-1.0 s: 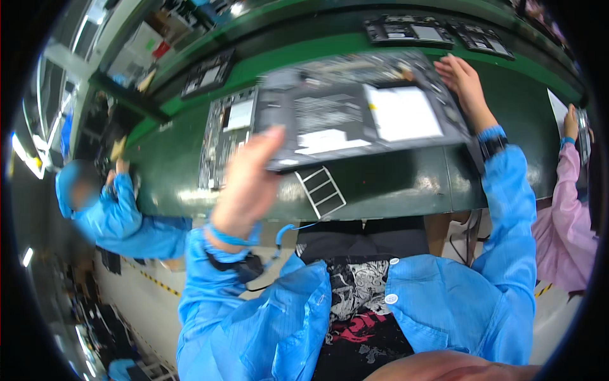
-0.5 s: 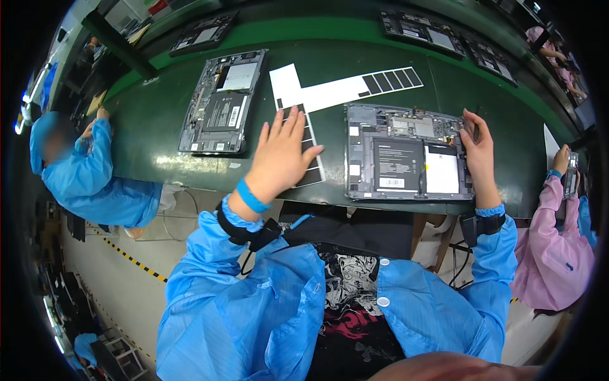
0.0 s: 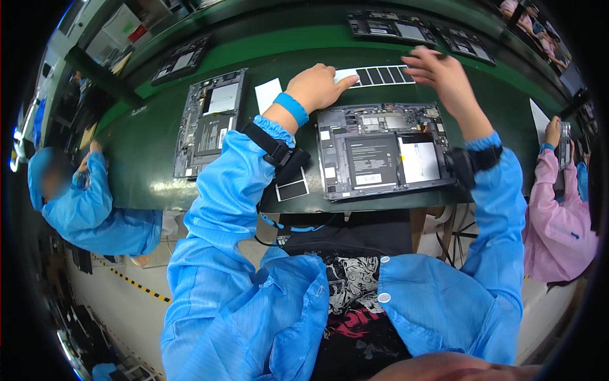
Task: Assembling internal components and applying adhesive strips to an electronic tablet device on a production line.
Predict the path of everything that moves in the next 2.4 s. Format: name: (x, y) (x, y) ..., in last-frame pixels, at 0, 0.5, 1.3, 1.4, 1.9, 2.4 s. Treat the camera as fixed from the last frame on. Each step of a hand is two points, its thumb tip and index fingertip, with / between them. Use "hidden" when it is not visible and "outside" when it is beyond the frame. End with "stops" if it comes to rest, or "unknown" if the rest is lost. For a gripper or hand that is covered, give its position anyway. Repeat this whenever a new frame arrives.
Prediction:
black tweezers: (428, 56) (395, 72) (398, 67) (416, 68) (429, 98) (426, 103)
black adhesive strip: (364, 77) (364, 77) (368, 78) (382, 74) (404, 105) (397, 108)
left hand: (352, 83)/(336, 79) (357, 90)/(349, 81) (354, 85)/(348, 81) (353, 83)/(346, 81) (391, 109)/(379, 114) (389, 110)/(375, 115)
right hand: (424, 46)/(412, 50) (383, 65)/(383, 69) (391, 61)/(388, 62) (412, 61)/(410, 61) (425, 92)/(422, 92) (419, 97)/(415, 96)

